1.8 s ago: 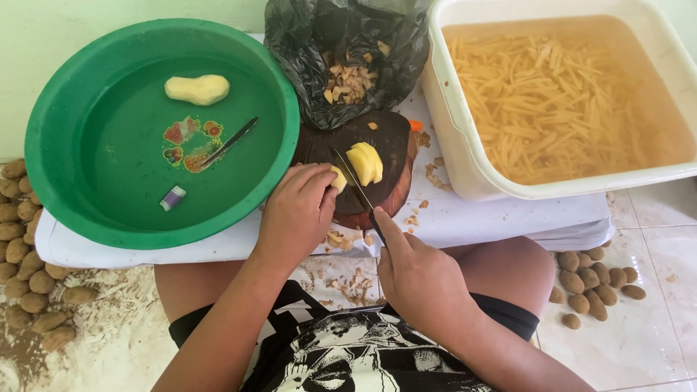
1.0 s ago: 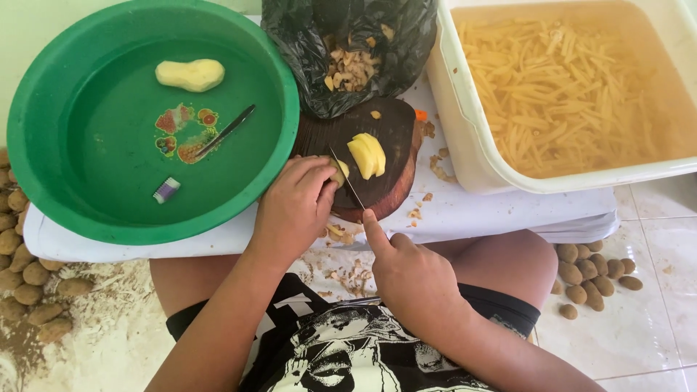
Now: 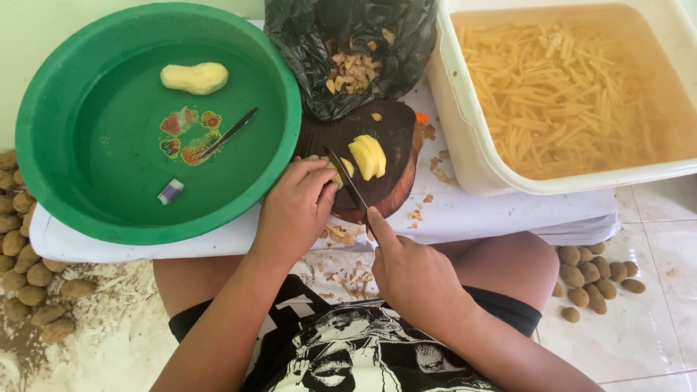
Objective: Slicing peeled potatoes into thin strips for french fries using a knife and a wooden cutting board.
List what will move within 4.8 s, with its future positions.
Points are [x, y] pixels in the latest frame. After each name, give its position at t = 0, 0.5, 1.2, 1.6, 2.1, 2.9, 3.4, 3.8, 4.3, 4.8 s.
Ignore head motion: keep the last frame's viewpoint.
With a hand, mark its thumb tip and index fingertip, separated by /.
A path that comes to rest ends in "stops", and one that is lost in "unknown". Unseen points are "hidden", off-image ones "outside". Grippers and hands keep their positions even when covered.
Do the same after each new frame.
right hand: [384, 256]/[380, 211] [387, 252]/[384, 210] [380, 258]/[378, 212] [382, 256]/[379, 210] [382, 253]/[382, 207] [376, 255]/[374, 209] [376, 258]/[372, 209] [394, 256]/[392, 204] stops

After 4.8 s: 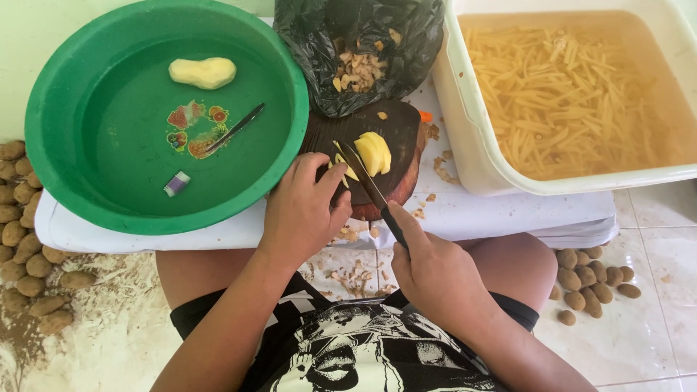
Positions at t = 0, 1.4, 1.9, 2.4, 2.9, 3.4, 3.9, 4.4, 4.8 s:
right hand: [402, 251]/[400, 204] [404, 239]/[385, 203] [405, 243]/[396, 205] [408, 248]/[396, 205] [411, 241]/[399, 200] [415, 233]/[405, 195] [404, 232]/[394, 192] [400, 231]/[387, 189] [405, 227]/[391, 191]

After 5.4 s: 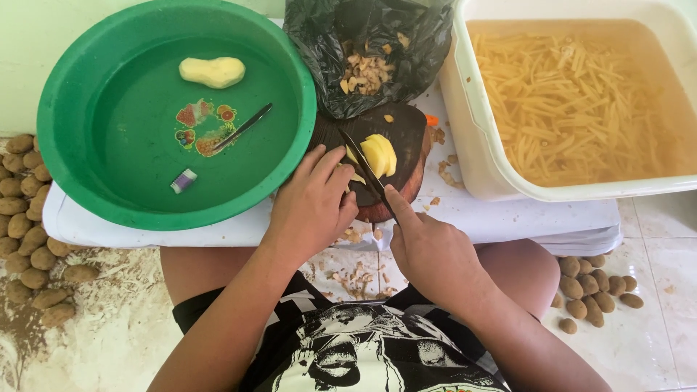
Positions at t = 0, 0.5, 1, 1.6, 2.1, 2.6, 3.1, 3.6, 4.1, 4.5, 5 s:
black-handled kitchen knife: [377, 183] [378, 183] [395, 189] [387, 190] [386, 195] [383, 197] [381, 199] [390, 195] [570, 143] [612, 142] [640, 143]
bunch of thin-cut potato pieces: [352, 167] [354, 166] [355, 164] [353, 161] [350, 164] [349, 164] [351, 161] [358, 148] [566, 78] [609, 74] hidden
left hand: [349, 196]/[349, 172] [350, 192]/[350, 168] [348, 194]/[341, 158] [345, 180]/[345, 161] [350, 178]/[344, 156] [350, 178]/[344, 154] [353, 178]/[349, 157] [364, 169]/[368, 159] [542, 100]/[576, 75] [579, 106]/[587, 105] [550, 92]/[556, 96]
right hand: [405, 228]/[393, 191] [404, 228]/[394, 193] [415, 239]/[412, 193] [410, 237]/[399, 196] [413, 231]/[403, 198] [410, 232]/[400, 203] [411, 228]/[395, 202] [423, 228]/[406, 199] [598, 199]/[586, 154] [644, 192]/[630, 156] [663, 193]/[656, 153]

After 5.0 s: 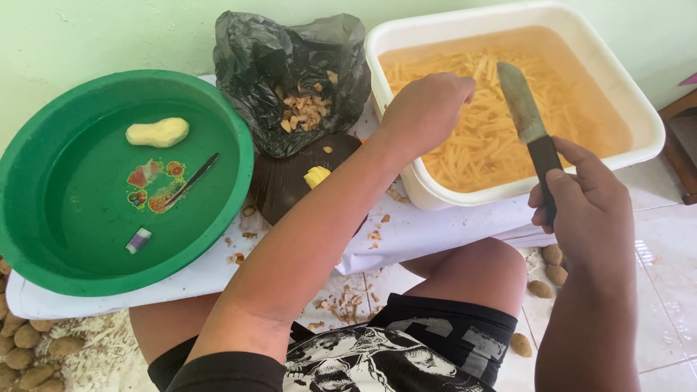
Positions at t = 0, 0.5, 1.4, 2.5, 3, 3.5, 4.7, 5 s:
black-handled kitchen knife: [535, 136] [567, 70] [565, 65] [586, 64] [586, 62] [584, 68] [578, 65] [577, 66]
handful of soaked potato strips: hidden hidden [469, 111] [493, 120] [515, 62] [464, 90] [508, 58] [488, 65]
left hand: [452, 102]/[459, 104] [445, 140]/[442, 134] [449, 98]/[467, 108] [451, 125]/[483, 125] [482, 79]/[496, 76] [446, 101]/[466, 62] [471, 53]/[512, 43] [471, 87]/[483, 50]
right hand: [561, 179]/[552, 142] [579, 114]/[585, 79] [577, 105]/[578, 77] [593, 107]/[596, 77] [592, 105]/[595, 75] [593, 108]/[595, 77] [588, 107]/[587, 77] [585, 107]/[585, 78]

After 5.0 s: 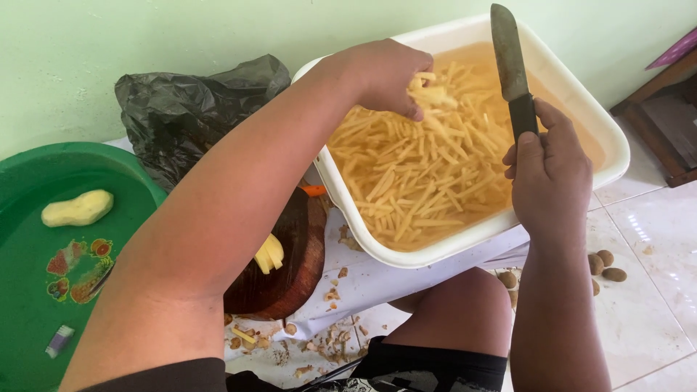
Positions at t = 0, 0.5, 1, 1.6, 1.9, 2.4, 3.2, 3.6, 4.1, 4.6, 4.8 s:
black-handled kitchen knife: [519, 96] [519, 97] [520, 96] [518, 98] [517, 99] [515, 99] [516, 102] [509, 102] [501, 110] [426, 172] [264, 287]
peeled potato slices: [264, 259] [264, 259] [264, 259] [264, 259] [264, 259] [264, 259] [264, 259] [264, 259] [244, 267] [236, 269] [234, 270]
handful of soaked potato strips: [429, 94] [402, 102] [392, 103] hidden hidden hidden hidden hidden hidden hidden hidden
left hand: [413, 121]/[423, 77] [385, 106]/[409, 92] [375, 93]/[419, 86] [396, 86]/[414, 81] [363, 161]/[382, 124] [393, 118]/[397, 111] [376, 131]/[388, 126] [299, 194]/[307, 169] [254, 288]/[230, 262] [235, 294]/[228, 281] [231, 294]/[222, 281]
right hand: [533, 142]/[531, 107] [534, 144]/[532, 108] [534, 143]/[533, 107] [533, 146]/[531, 109] [533, 146]/[530, 111] [530, 145]/[527, 110] [532, 148]/[530, 110] [528, 147]/[524, 111] [523, 154]/[517, 115] [440, 235]/[444, 189] [310, 331]/[294, 289]

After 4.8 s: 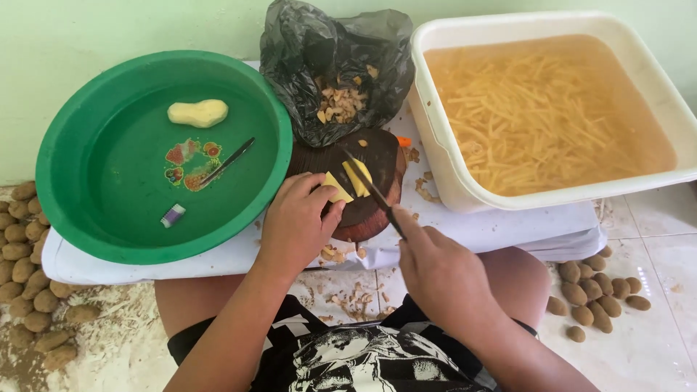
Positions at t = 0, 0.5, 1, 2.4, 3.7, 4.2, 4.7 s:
black-handled kitchen knife: [379, 199] [357, 206] [360, 210] [359, 205] [364, 216] [360, 209] [360, 217]
right hand: [412, 243]/[408, 204] [389, 254]/[376, 216] [397, 263]/[377, 216] [391, 247]/[381, 214] [399, 259]/[387, 225] [391, 249]/[381, 216] [395, 265]/[383, 228]

